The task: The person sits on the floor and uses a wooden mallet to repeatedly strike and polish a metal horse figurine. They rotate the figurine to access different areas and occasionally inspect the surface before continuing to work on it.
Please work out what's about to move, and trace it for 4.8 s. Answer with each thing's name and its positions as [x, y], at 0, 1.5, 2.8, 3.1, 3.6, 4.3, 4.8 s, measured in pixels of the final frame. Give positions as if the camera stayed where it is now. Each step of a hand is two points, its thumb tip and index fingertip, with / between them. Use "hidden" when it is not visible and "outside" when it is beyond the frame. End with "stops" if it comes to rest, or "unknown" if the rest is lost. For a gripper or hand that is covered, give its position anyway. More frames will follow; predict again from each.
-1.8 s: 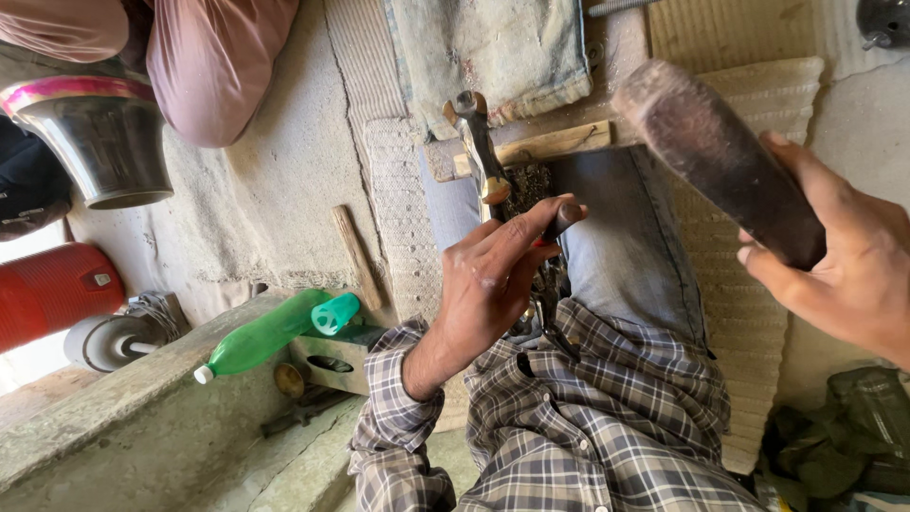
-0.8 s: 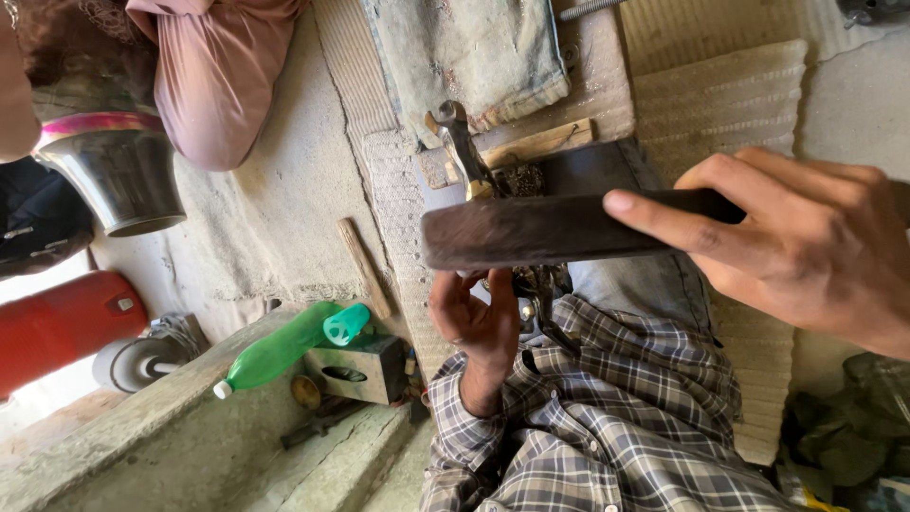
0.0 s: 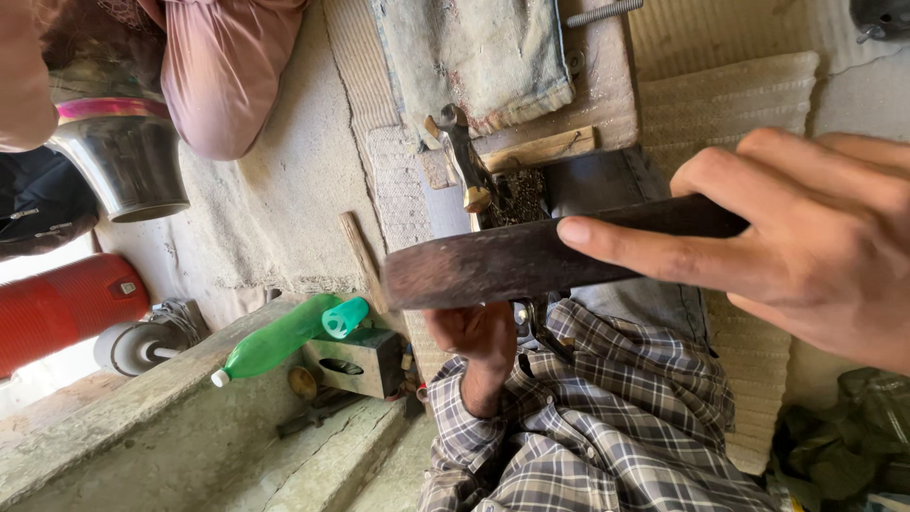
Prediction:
dark wooden mallet: [569, 253] [570, 263] [637, 208] [718, 216] [732, 241] [709, 201] [684, 221]
small metal chisel: hidden [483, 249] [419, 264] [496, 228] [545, 239] [540, 227] [542, 228]
left hand: [497, 281]/[461, 284] [502, 266]/[482, 267] [444, 262]/[408, 240] [506, 250]/[496, 217] [526, 253]/[542, 217] [525, 251]/[537, 206] [508, 242]/[542, 207]
right hand: [663, 242]/[561, 246] [681, 217]/[551, 239] [660, 233]/[666, 168] [646, 270]/[668, 254] [714, 289]/[780, 235] [733, 274]/[721, 203] [740, 273]/[732, 195]

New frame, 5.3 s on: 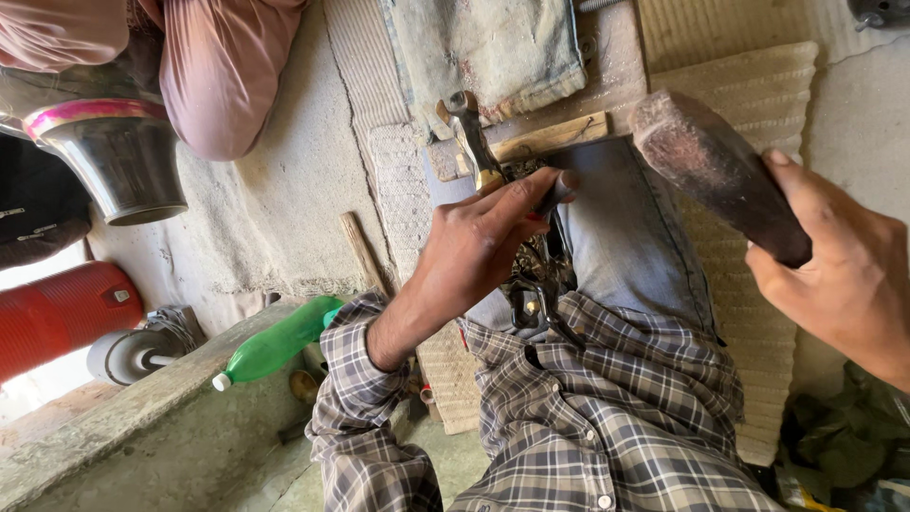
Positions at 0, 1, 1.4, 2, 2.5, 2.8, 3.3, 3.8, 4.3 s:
dark wooden mallet: [725, 178] [609, 189] [579, 205] [572, 232] [586, 205] [544, 242] [540, 225] [570, 198] [593, 196]
small metal chisel: [555, 195] [488, 242] [483, 244] [476, 248] [470, 251] [480, 248] [497, 243] [514, 237] hidden
left hand: [532, 220]/[551, 171] [506, 237]/[472, 225] [496, 249]/[466, 251] [501, 247]/[485, 244] [491, 262]/[461, 241] [508, 253]/[495, 242] [521, 256]/[508, 240] [526, 257]/[514, 239] [532, 259]/[524, 246]
right hand: [755, 235]/[780, 154] [725, 183]/[640, 173] [697, 197]/[588, 204] [695, 190]/[578, 212] [690, 210]/[593, 184] [666, 217]/[540, 233] [673, 229]/[537, 209] [700, 214]/[565, 182] [723, 215]/[599, 167]

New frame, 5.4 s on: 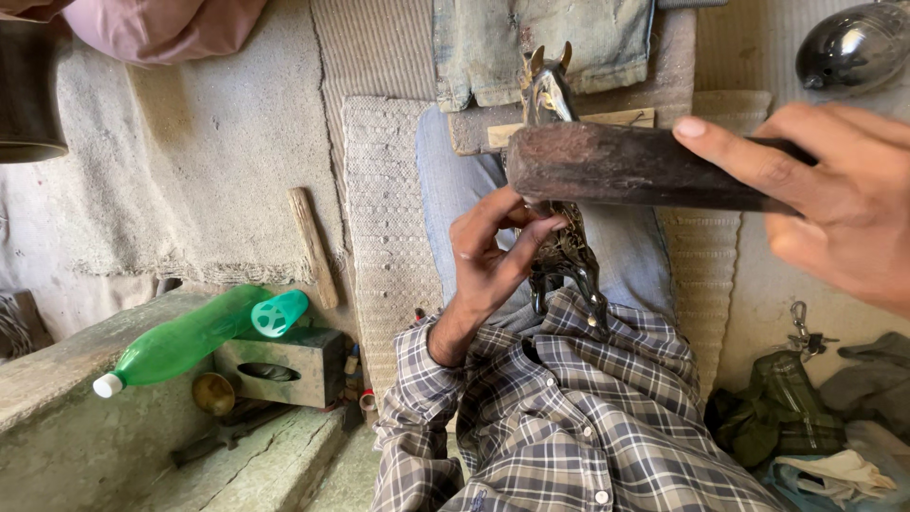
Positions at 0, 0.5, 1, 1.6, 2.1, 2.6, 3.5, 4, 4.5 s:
dark wooden mallet: [661, 168] [647, 186] [650, 177] [642, 189] [679, 147] [678, 181] [868, 283] [782, 243] [738, 257]
small metal chisel: [537, 210] hidden hidden hidden [552, 208] [536, 215] [594, 247] stops
left hand: [556, 225]/[543, 199] [560, 229]/[546, 211] [560, 228]/[544, 205] [556, 226]/[548, 211] [563, 225]/[557, 199] [563, 225]/[555, 189] [575, 258]/[611, 234] stops
right hand: [788, 190]/[689, 141] [787, 186]/[690, 147] [785, 187]/[685, 140] [779, 192]/[679, 147] [787, 187]/[693, 140] [778, 203]/[710, 136] [792, 286]/[845, 250] [789, 293]/[809, 235] [812, 298]/[814, 245]

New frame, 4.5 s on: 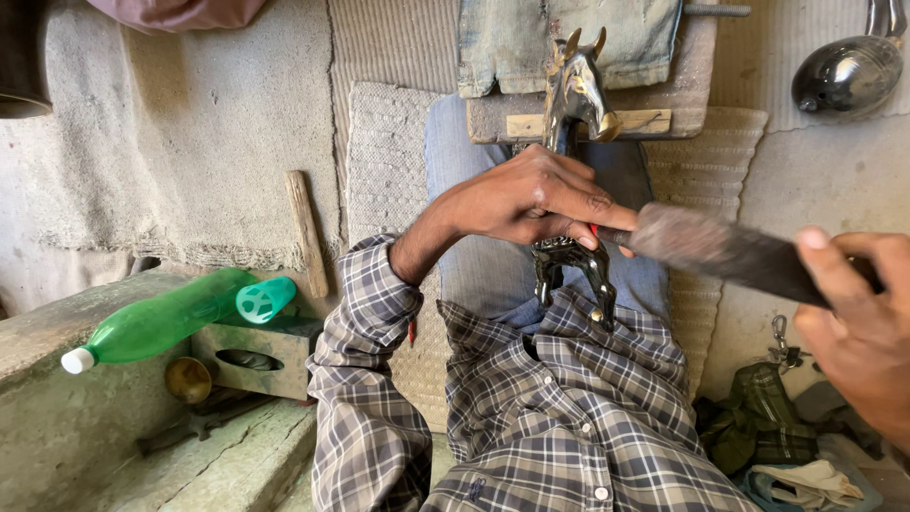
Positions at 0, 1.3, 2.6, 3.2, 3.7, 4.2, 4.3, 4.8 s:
dark wooden mallet: [746, 256] [738, 236] [848, 300] [723, 228] [818, 215] [769, 220] [807, 218] [719, 230]
small metal chisel: [611, 235] [616, 221] [618, 230] [632, 209] [640, 207] [640, 212] [641, 214] [624, 210]
left hand: [591, 242]/[633, 224] [599, 228]/[644, 199] [584, 232]/[631, 211] [602, 224]/[649, 194] [607, 224]/[658, 189] [609, 226]/[659, 192] [609, 228]/[661, 194] [597, 222]/[642, 195]
right hand: [814, 300]/[826, 244] [797, 279]/[829, 239] [776, 288]/[784, 260] [756, 264]/[782, 231] [764, 267]/[811, 211] [759, 267]/[803, 200] [763, 264]/[798, 203] [739, 268]/[784, 203]

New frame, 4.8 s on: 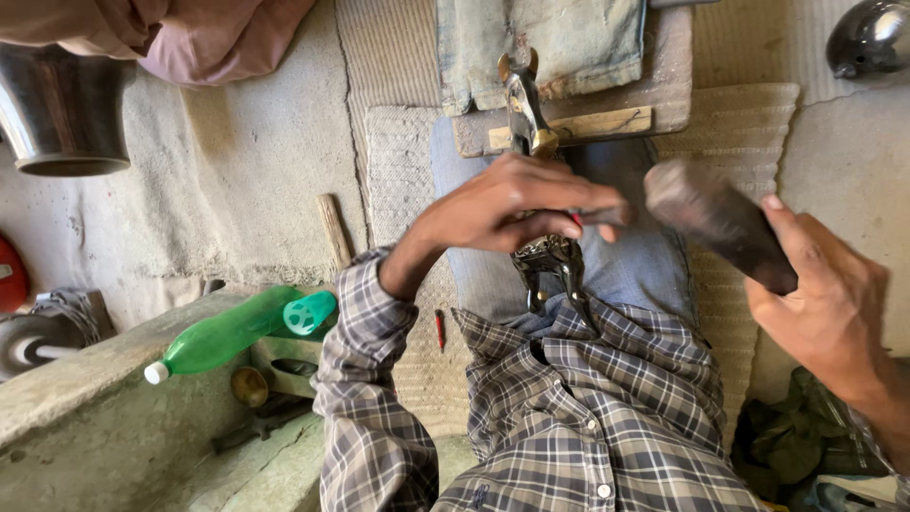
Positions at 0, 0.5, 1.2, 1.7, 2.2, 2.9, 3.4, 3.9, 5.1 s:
dark wooden mallet: [725, 225] [740, 246] [747, 238] stops
small metal chisel: [597, 218] hidden hidden [470, 245] [436, 225] [395, 200] [457, 218] [514, 317] [634, 331]
engraved metal horse figurine: [546, 242] [546, 242] [538, 209] [531, 218] [478, 230] [471, 206] [686, 185] [732, 286] outside
left hand: [573, 231]/[611, 203] [502, 506]/[484, 498] outside [478, 247]/[493, 243] [491, 248]/[497, 238] [406, 188]/[403, 170] [478, 222]/[480, 192] [517, 311]/[522, 289] [610, 389]/[647, 371]
right hand: [755, 264]/[790, 193] [711, 256]/[777, 191] [607, 283]/[590, 307] [529, 336]/[570, 331] [481, 349]/[507, 334] [581, 271]/[595, 261] outside/[891, 145] outside/[879, 178] outside

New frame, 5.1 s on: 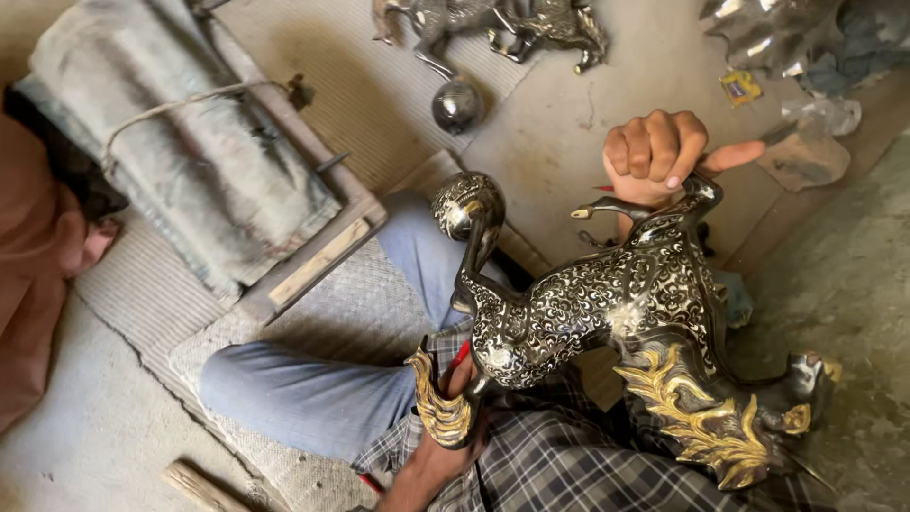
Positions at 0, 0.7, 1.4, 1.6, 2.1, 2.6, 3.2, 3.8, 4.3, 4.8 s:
small metal chisel: [458, 358] [487, 311] [508, 291] [410, 302] [319, 334] [297, 319] [272, 303] [242, 290] [335, 347] hidden
engraved metal horse figurine: [611, 306] [641, 290] [670, 180] [688, 78] [671, 97] hidden hidden hidden hidden hidden
wooden work board with denim pad: [199, 149] [199, 149] [199, 149] [199, 149] [199, 149] [272, 163] [291, 174] [288, 160] [317, 185] [306, 177]
thin twisted rope: [185, 100] [185, 100] [185, 100] [185, 100] [185, 100] [185, 100] [185, 100] [185, 100] [185, 100] [275, 145]
left hand: [484, 411]/[483, 376] [508, 344]/[522, 308] [495, 306]/[518, 271] [421, 290]/[429, 286] [328, 306]/[329, 342] [264, 268]/[268, 269] [284, 279]/[296, 286] [257, 270]/[278, 283] [343, 322]/[351, 328] [307, 259]/[299, 260]
right hand: [774, 132]/[675, 167] [882, 161]/[767, 183] [752, 80]/[752, 104] [725, 36]/[753, 44] [645, 119]/[669, 134] [517, 96]/[524, 90] [387, 177]/[382, 186] [389, 165]/[387, 180] [437, 229]/[438, 225] [344, 362]/[343, 357]

